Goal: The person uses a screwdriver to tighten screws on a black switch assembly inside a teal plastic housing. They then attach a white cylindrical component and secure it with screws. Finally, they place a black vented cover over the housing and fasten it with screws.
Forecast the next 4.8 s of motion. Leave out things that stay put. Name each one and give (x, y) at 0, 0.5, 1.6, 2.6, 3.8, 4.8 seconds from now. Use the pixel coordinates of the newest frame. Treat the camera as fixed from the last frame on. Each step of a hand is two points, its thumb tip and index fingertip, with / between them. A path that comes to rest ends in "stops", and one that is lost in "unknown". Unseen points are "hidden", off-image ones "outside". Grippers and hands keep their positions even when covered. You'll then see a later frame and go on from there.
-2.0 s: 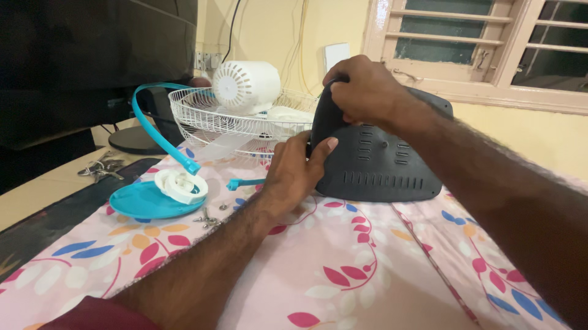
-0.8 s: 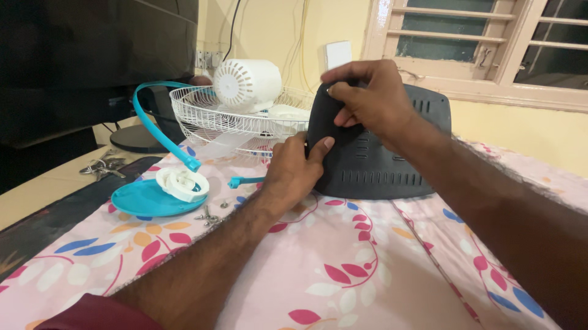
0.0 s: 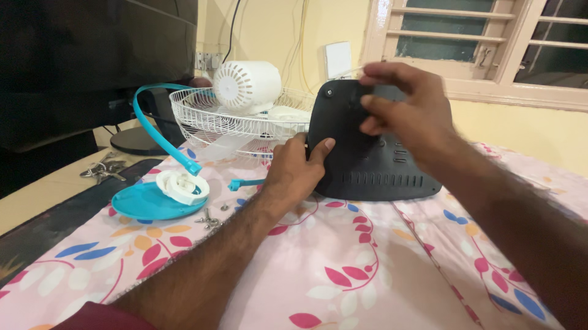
yellow-handled screwdriver: hidden (541, 215) (374, 95) (360, 84) (364, 95) (348, 95)
right hand: (367, 101)/(368, 73) (516, 172)/(521, 174) (371, 93)/(376, 89) (362, 66)/(385, 88) (352, 94)/(378, 90) (348, 84)/(381, 119)

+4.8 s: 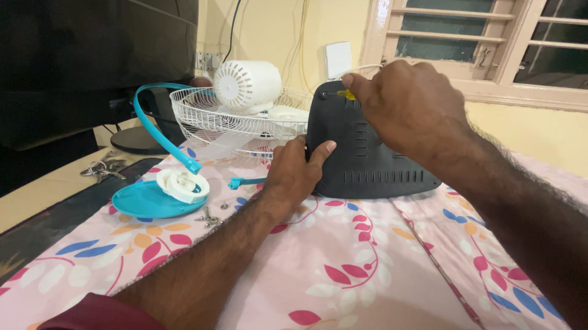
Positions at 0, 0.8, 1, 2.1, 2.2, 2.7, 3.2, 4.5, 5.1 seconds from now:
fan base with black vented cover: (377, 141) (376, 141) (376, 141) (376, 143) (377, 142) (378, 140) (373, 134) (366, 122) (369, 129)
yellow-handled screwdriver: (349, 93) (352, 94) (353, 94) (346, 98) (345, 98) (410, 189) (427, 237) stops
black rubber foot with screw: (323, 94) (324, 94) (325, 94) (324, 97) (325, 95) (324, 93) (317, 87) (301, 83) (307, 87)
left hand: (332, 143)/(314, 152) (333, 143)/(316, 152) (333, 143)/(317, 152) (333, 144)/(316, 154) (333, 145)/(317, 155) (328, 136)/(310, 148) (316, 130)/(305, 139) (333, 144)/(324, 135) (349, 159)/(326, 136)
right hand: (350, 83)/(382, 118) (340, 87)/(372, 87) (347, 103)/(372, 85) (350, 76)/(372, 95) (348, 85)/(368, 100) (415, 205)/(424, 209) (438, 175)/(440, 163) (453, 150)/(438, 152) (463, 156)/(459, 154)

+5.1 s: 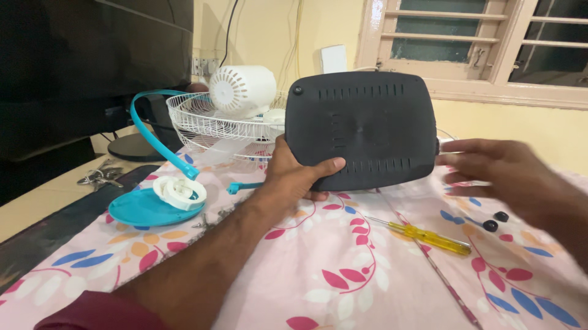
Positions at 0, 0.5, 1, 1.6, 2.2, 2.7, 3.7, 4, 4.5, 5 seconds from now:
black rubber foot with screw: (501, 217) (501, 217) (487, 190) (433, 164) (428, 170) (430, 173) (430, 170) (428, 170) (431, 167) (425, 169)
left hand: (341, 161)/(319, 138) (341, 164)/(309, 138) (340, 160)/(312, 139) (341, 162)/(307, 138) stops
right hand: (455, 155)/(451, 152) (504, 209)/(494, 205) (491, 188)/(489, 184) (435, 176)/(443, 159) (435, 177)/(434, 170) (438, 174)/(437, 174) (436, 174)/(435, 174) (430, 175)/(433, 162) (423, 173)/(420, 158) (429, 164)/(428, 154)

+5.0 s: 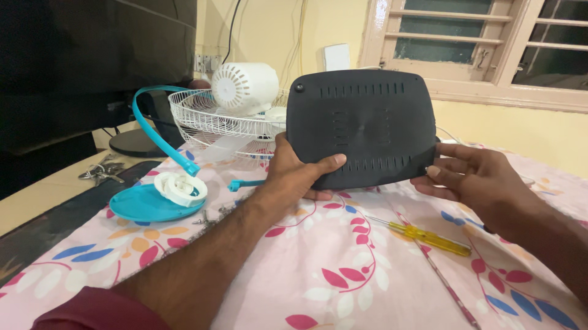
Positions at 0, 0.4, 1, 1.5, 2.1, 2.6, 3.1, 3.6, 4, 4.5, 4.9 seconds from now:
yellow-handled screwdriver: (422, 236) (422, 236) (422, 236) (422, 236) (422, 236) (422, 236) (460, 183) (460, 192) (458, 192) (468, 194) (467, 201)
black rubber foot with screw: (299, 88) (301, 88) (304, 88) (308, 89) (308, 88) (306, 87) (304, 87) (308, 87) (309, 87) (311, 87) (314, 88)
black rubber foot with screw: (427, 170) (429, 170) (431, 172) (428, 178) (424, 180) (422, 176) (420, 176) (418, 180) (418, 181) (417, 183) (417, 186)
right hand: (431, 164)/(430, 155) (431, 166)/(430, 157) (434, 169)/(426, 161) (425, 178)/(426, 166) (437, 175)/(433, 167) (457, 227)/(433, 209) (469, 199)/(478, 198) (467, 204)/(480, 208) (466, 204)/(475, 208) (458, 187)/(467, 183) (453, 202)/(460, 203)

